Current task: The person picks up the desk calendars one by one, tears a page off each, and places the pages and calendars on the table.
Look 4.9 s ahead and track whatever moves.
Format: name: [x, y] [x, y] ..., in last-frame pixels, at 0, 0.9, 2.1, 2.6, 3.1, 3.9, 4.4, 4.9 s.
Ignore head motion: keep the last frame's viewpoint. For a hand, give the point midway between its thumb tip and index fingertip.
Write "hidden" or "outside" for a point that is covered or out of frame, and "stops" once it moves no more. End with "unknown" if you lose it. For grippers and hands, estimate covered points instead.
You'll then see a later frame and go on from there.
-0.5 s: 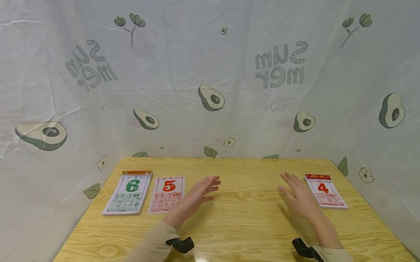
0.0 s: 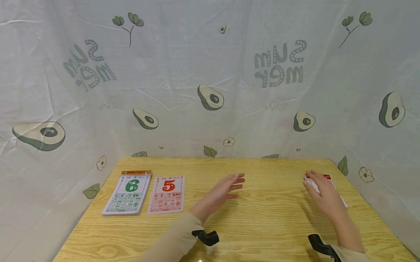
small tear-off calendar with red header: [327, 188] [327, 188] [327, 188] [327, 188] [325, 190] [326, 196] [325, 196] [323, 193]
left hand: [246, 174] [277, 172] [306, 185] stops
right hand: [309, 177] [347, 183] [351, 191] [350, 191] [349, 191] [346, 200] [347, 198] [343, 195]

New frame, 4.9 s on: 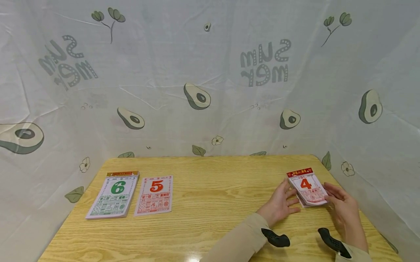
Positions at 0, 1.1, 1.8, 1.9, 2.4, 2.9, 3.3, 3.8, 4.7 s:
small tear-off calendar with red header: [307, 187] [302, 183] [296, 185] [295, 184] [288, 180] [281, 178] [274, 176] [265, 171] [250, 172]
calendar page with red number 4: [308, 187] [303, 184] [296, 185] [296, 185] [288, 180] [282, 179] [275, 177] [266, 172] [250, 172]
left hand: [295, 181] [286, 179] [289, 181] [288, 181] [280, 178] [274, 177] [266, 176] [257, 172] [241, 172]
right hand: [327, 189] [322, 183] [312, 180] [311, 180] [305, 177] [299, 175] [293, 174] [285, 172] [267, 175]

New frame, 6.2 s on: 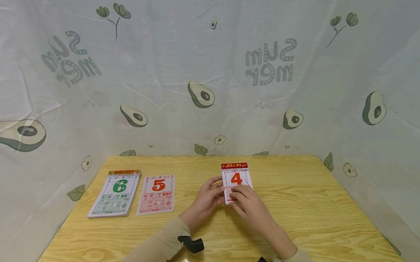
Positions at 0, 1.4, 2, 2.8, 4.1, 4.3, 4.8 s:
small tear-off calendar with red header: [236, 183] [238, 186] [238, 186] [239, 190] [244, 194] stops
calendar page with red number 4: [236, 183] [238, 185] [239, 184] [241, 184] [252, 183] [254, 183] [256, 184]
left hand: [228, 181] [229, 184] [231, 185] [233, 186] stops
right hand: [234, 200] [236, 199] [239, 200] [243, 191] [265, 179] [267, 178] [270, 178]

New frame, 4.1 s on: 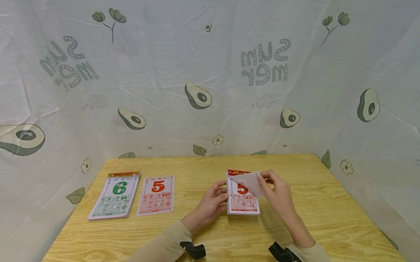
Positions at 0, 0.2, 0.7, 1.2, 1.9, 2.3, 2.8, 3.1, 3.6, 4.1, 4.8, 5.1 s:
small tear-off calendar with red header: [243, 193] [244, 193] [243, 193] [241, 191] [242, 191] [243, 191] [243, 191] [244, 193] [236, 185] [237, 186] [234, 183] [229, 182]
calendar page with red number 4: [250, 182] [252, 182] [254, 183] [254, 181] [256, 180] [258, 180] [260, 180] [261, 180] [266, 170] [267, 170] [286, 169] [286, 172]
left hand: [233, 187] [233, 187] [233, 186] [232, 185] [232, 184] [233, 185] [234, 185] [234, 186] [227, 181] [228, 182] [224, 180] [220, 180]
right hand: [263, 177] [264, 177] [267, 176] [269, 175] [272, 173] [274, 172] [275, 171] [276, 171] [288, 169] [290, 168] [298, 166] [297, 166]

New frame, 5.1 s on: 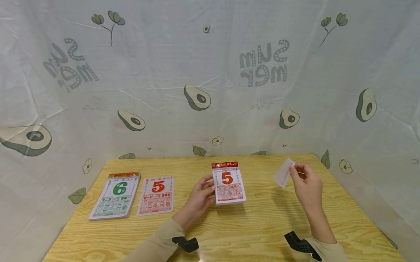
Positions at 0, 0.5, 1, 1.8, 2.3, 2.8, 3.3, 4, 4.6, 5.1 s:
small tear-off calendar with red header: [228, 183] [218, 183] [210, 182] [202, 184] [201, 185] [200, 186] [198, 187] [195, 189] stops
calendar page with red number 4: [284, 172] [283, 172] [276, 172] [260, 178] [252, 182] [246, 187] [238, 190] [231, 194] stops
left hand: [219, 180] [208, 180] [200, 180] [194, 179] [194, 179] [193, 181] [190, 182] [186, 183] [182, 181] [177, 177]
right hand: [295, 167] [293, 168] [288, 170] [271, 176] [263, 180] [255, 184] [247, 190] [237, 202] [233, 210] [230, 209]

